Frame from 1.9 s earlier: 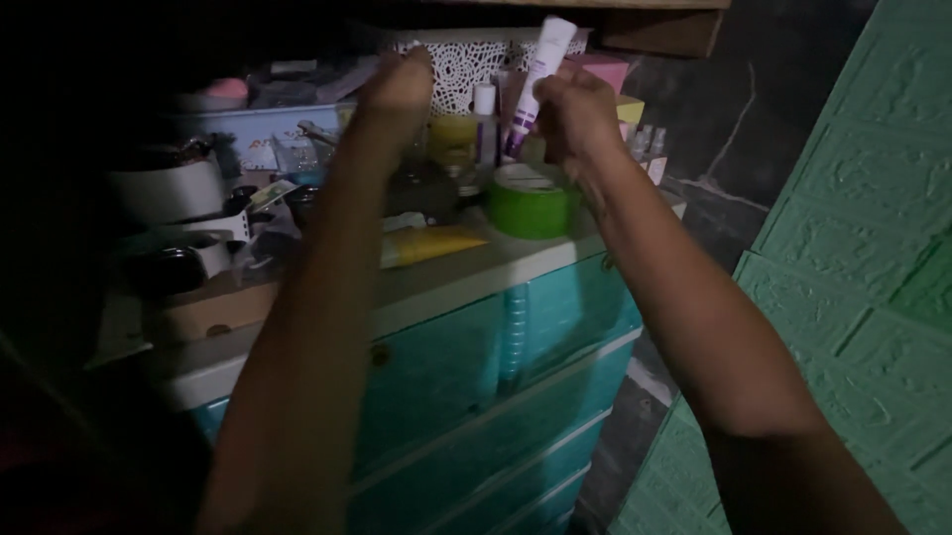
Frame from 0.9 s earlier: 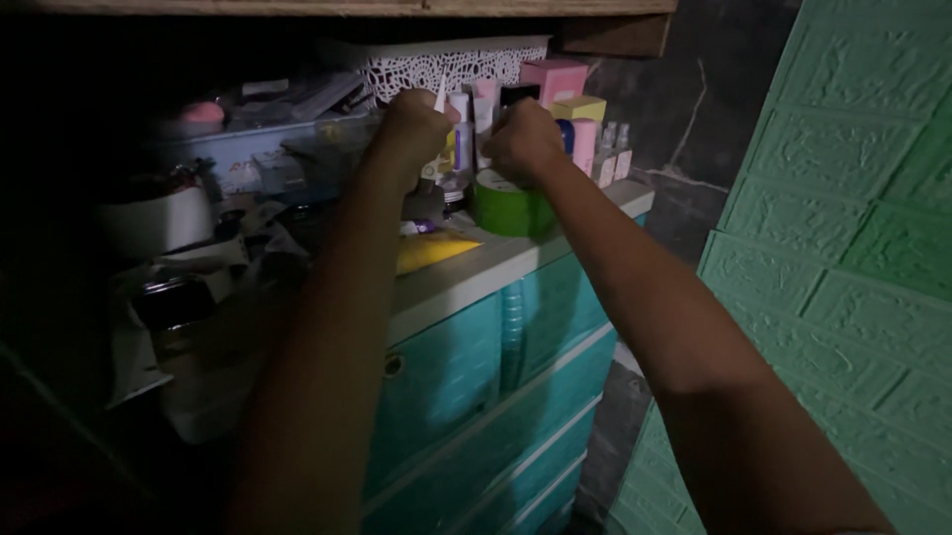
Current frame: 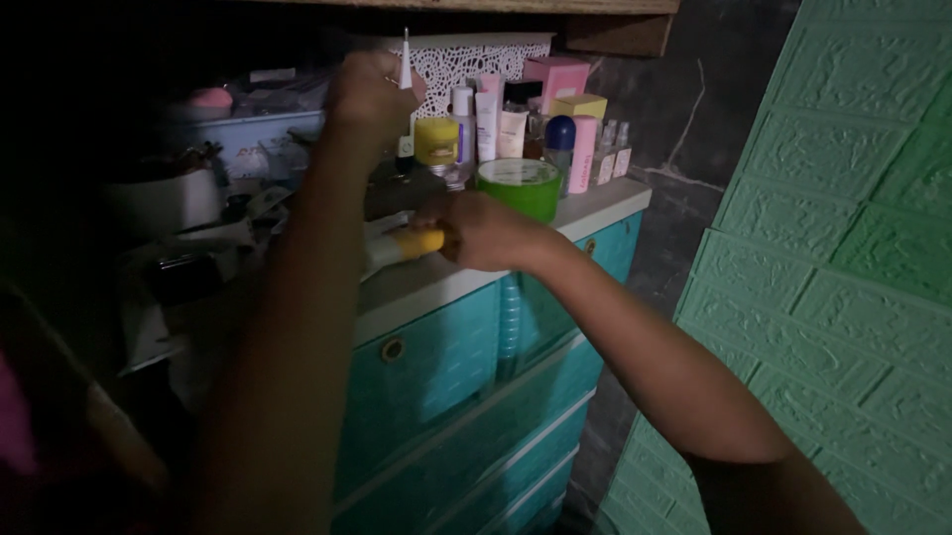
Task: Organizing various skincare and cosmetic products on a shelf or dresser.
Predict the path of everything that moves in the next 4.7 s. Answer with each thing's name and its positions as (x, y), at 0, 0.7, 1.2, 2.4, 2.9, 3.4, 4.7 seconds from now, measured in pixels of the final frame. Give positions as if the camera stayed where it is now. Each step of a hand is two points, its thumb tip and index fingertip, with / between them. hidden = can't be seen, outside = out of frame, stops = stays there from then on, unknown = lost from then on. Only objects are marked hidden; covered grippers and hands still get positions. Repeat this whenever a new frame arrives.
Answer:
white tube with black cap: (406, 104) (412, 78) (455, 101) (441, 147) (442, 148) (473, 99) (473, 99)
yellow tube: (409, 245) (527, 119) (525, 131) (477, 153) (470, 143) (484, 140) (494, 96)
left hand: (424, 88)/(414, 89) (421, 91)/(413, 89) (469, 121)/(457, 112) (460, 110)/(428, 109) (454, 126)/(432, 116) (429, 120)/(421, 123) (404, 206)/(411, 192)
right hand: (445, 246)/(415, 224) (558, 144)/(574, 107) (554, 121)/(560, 82) (470, 137)/(461, 105) (475, 138)/(462, 95) (490, 113)/(490, 98) (433, 223)/(414, 217)

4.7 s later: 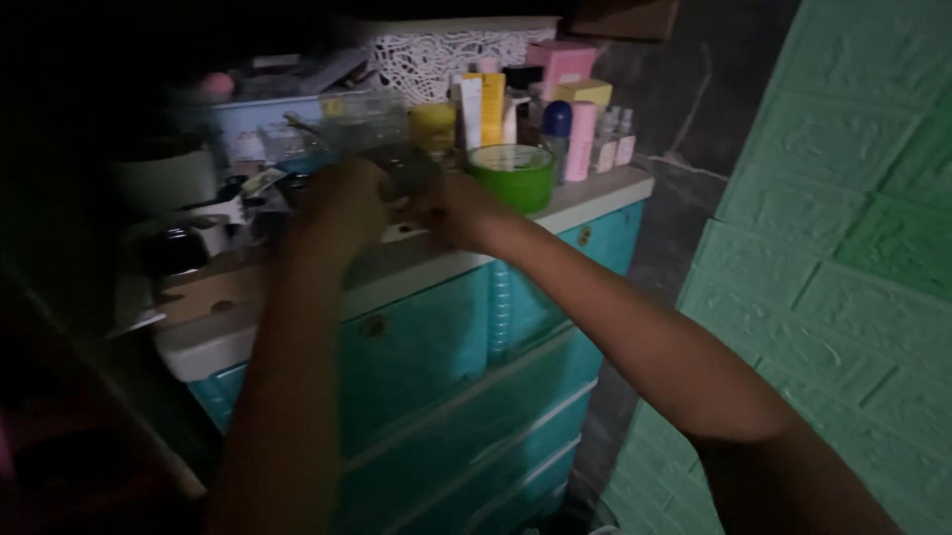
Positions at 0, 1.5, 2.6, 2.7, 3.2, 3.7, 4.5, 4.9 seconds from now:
small white tube with violet cap: hidden (405, 180) (318, 177) (321, 177) (339, 177) stops
slim white cosmetic tube: (402, 232) (412, 200) (369, 208) (357, 213) (361, 209) (424, 164) (425, 216) (387, 223)
left hand: (387, 209)/(395, 195) (401, 166)/(403, 160) (386, 159)/(384, 158) (385, 157)/(384, 152) (387, 136)/(385, 125) (401, 162)/(392, 142) (423, 197)/(413, 168) (404, 176)/(403, 158)
right hand: (418, 224)/(401, 219) (454, 194)/(446, 180) (412, 205)/(393, 192) (391, 209)/(364, 196) (375, 210)/(357, 202) (441, 163)/(430, 152) (453, 220)/(441, 209) (405, 213)/(413, 214)

